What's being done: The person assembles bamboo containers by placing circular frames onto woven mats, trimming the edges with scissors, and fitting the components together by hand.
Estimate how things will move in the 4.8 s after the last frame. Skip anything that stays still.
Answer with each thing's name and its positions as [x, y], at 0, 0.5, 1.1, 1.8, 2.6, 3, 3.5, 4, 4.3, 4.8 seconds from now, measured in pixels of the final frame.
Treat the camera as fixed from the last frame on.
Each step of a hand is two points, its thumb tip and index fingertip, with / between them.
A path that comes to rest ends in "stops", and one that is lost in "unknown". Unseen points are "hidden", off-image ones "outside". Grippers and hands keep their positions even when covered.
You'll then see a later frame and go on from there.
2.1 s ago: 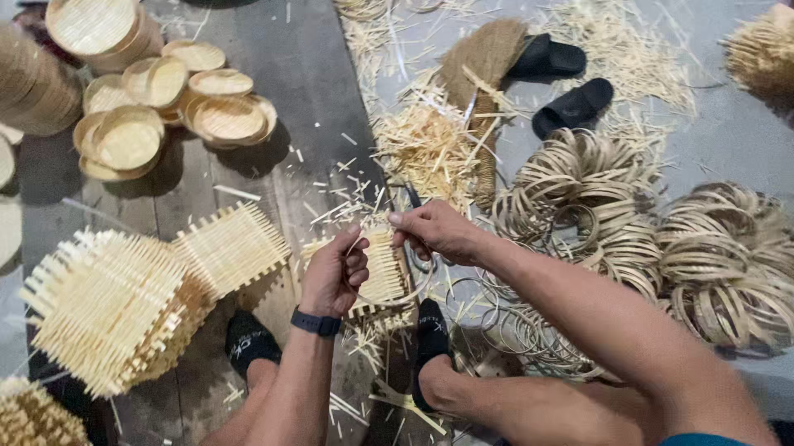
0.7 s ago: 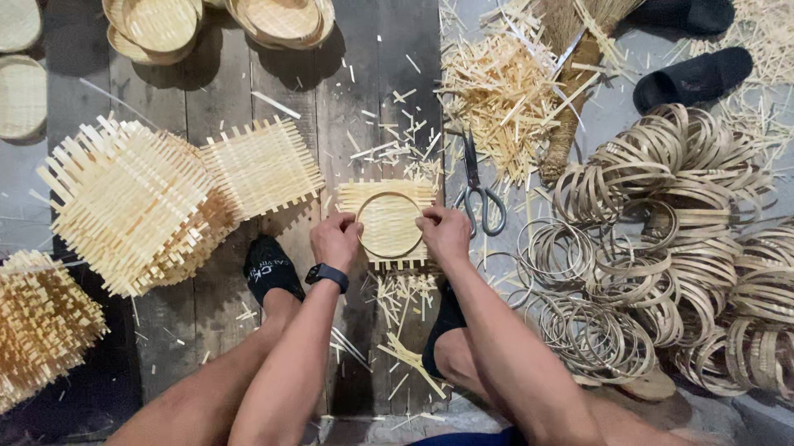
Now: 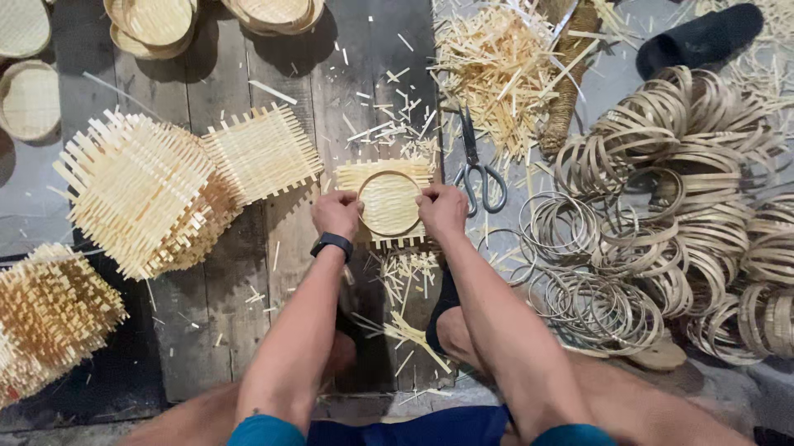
woven bamboo mat: [387, 202] [387, 202] [387, 202] [405, 200] [400, 199] [400, 201] [398, 199] [404, 196] [406, 185] [412, 178]
bamboo ring: [390, 203] [392, 205] [399, 207] [401, 207] [399, 208] [400, 208] [401, 209] [401, 210] [404, 203] [410, 197]
large metal scissors: [474, 165] [474, 165] [474, 165] [474, 165] [474, 165] [474, 165] [474, 165] [474, 165] [478, 157] [478, 189]
left hand: [358, 203]/[353, 196] [361, 204]/[354, 199] [371, 185]/[370, 184] [399, 174]/[399, 173] [395, 176]/[392, 179] [396, 177]/[392, 185] [385, 213]/[390, 208] [408, 219]/[412, 189] [402, 216]/[420, 190] [423, 210]/[396, 188]
right hand: [420, 198]/[425, 193] [421, 201]/[428, 194] [420, 194]/[432, 191] [398, 234]/[391, 248] [419, 192]/[426, 200] [417, 193]/[420, 206] [546, 179]/[556, 178] [472, 219]/[491, 199] [469, 215]/[486, 195] [470, 239]/[491, 224]

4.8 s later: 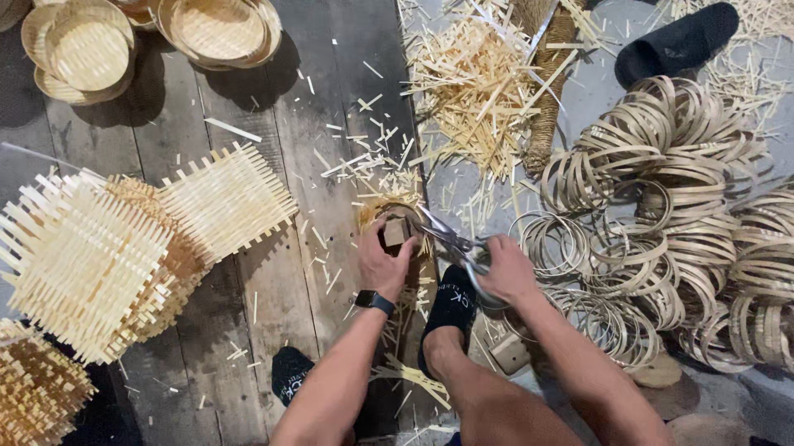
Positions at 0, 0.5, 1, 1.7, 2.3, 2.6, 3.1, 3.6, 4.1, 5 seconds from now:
woven bamboo mat: [393, 223] [395, 222] [394, 221] [397, 225] [397, 232] [398, 235] [400, 241] [394, 242] [391, 244] [392, 249]
bamboo ring: [397, 229] [398, 230] [399, 230] [397, 237] [398, 236] [398, 239] [400, 243] [394, 244] stops
large metal scissors: [462, 248] [464, 234] [460, 230] [455, 232] [461, 230] [460, 232] [460, 233] [462, 234] [453, 235] [470, 225]
round wooden mold: [396, 232] [398, 233] [396, 232] [397, 238] [396, 238] [396, 241] [396, 244] [393, 245] [388, 247] [392, 251]
left hand: [412, 240]/[381, 221] [412, 244]/[386, 217] [409, 241]/[383, 216] [395, 254]/[399, 221] [402, 254]/[410, 228] [397, 259]/[414, 236] [389, 269]/[411, 243] [393, 263]/[384, 226] [401, 258]/[395, 226] [388, 263]/[396, 229]
right hand: [465, 264]/[487, 246] [472, 244]/[489, 226] [468, 239]/[482, 227] [460, 241]/[479, 227] [472, 239]/[486, 228] [466, 239]/[483, 229] [474, 239]/[484, 227] [478, 239]/[489, 228] [465, 240]/[479, 225] [478, 235]/[494, 230]

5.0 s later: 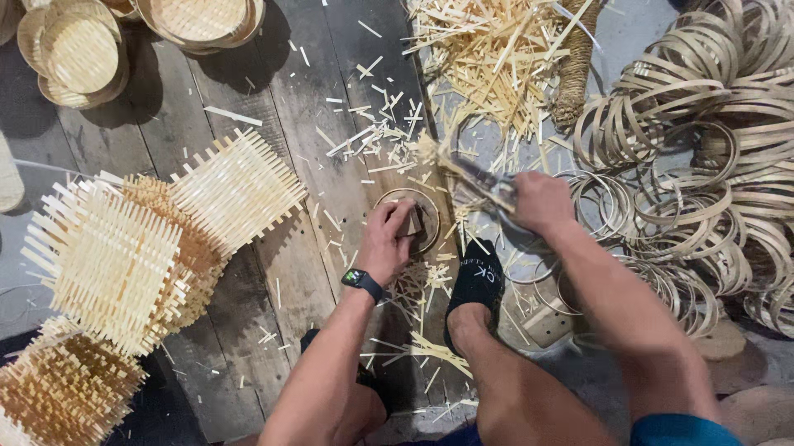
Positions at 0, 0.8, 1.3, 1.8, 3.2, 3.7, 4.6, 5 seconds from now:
woven bamboo mat: [407, 222] [420, 240] [406, 230] [410, 214] [173, 77] stops
bamboo ring: [407, 222] [420, 240] [406, 230] [410, 214] [173, 77] stops
large metal scissors: [494, 188] [490, 153] stops
round wooden mold: [408, 223] [420, 246] [406, 228] [419, 223] [390, 230] hidden hidden hidden
woven bamboo mat: [239, 190] [239, 190] [239, 190] [239, 190] [239, 190] [353, 199] [378, 209] [383, 204]
left hand: [406, 235]/[411, 199] [400, 221]/[402, 211] [388, 244]/[393, 249] [391, 224]/[393, 212] [293, 209]/[302, 223] [351, 242]/[352, 244] [357, 223]/[349, 213] [350, 220]/[326, 208]
right hand: [504, 199]/[522, 192] [440, 227]/[440, 221] [431, 229]/[436, 235] [415, 235]/[436, 215] [396, 222]/[402, 221] [420, 205]/[421, 210] [416, 212]/[421, 202] [496, 186]/[501, 182]

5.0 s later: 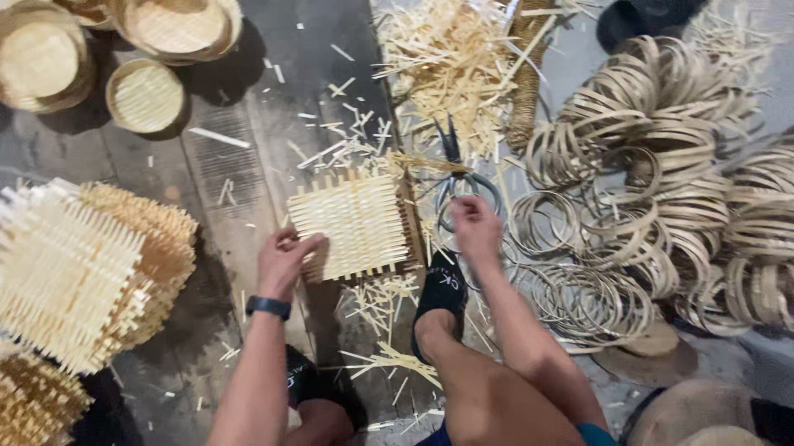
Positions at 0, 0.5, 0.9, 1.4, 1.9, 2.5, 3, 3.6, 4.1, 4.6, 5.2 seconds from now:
bamboo ring: hidden [547, 226] [410, 252] [394, 311] [363, 239] [375, 276] [364, 261] [361, 245] [357, 216] stops
left hand: [317, 239]/[292, 229] [316, 231]/[299, 221] [382, 227]/[397, 230] [354, 215]/[374, 262] [306, 216]/[326, 225] [349, 228]/[348, 247] [312, 218]/[318, 240] [302, 228]/[305, 227] [325, 222]/[321, 213] [323, 225]/[316, 216] [330, 223]/[322, 217]
right hand: [455, 208]/[460, 205] [511, 213]/[514, 215] [432, 236]/[445, 209] [379, 263]/[370, 248] [419, 217]/[398, 230] [388, 226]/[405, 252] [409, 225]/[401, 251] [396, 216]/[403, 223] [387, 201]/[386, 193] stops

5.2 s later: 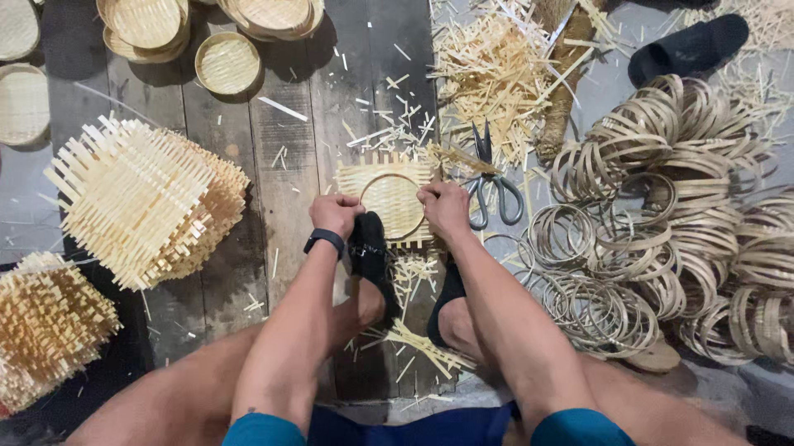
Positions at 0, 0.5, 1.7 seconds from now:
left hand: [362, 209]/[356, 202] [363, 205]/[355, 203] [390, 177]/[393, 172]
right hand: [422, 193]/[425, 188] [422, 194]/[426, 188] [395, 234]/[391, 252]

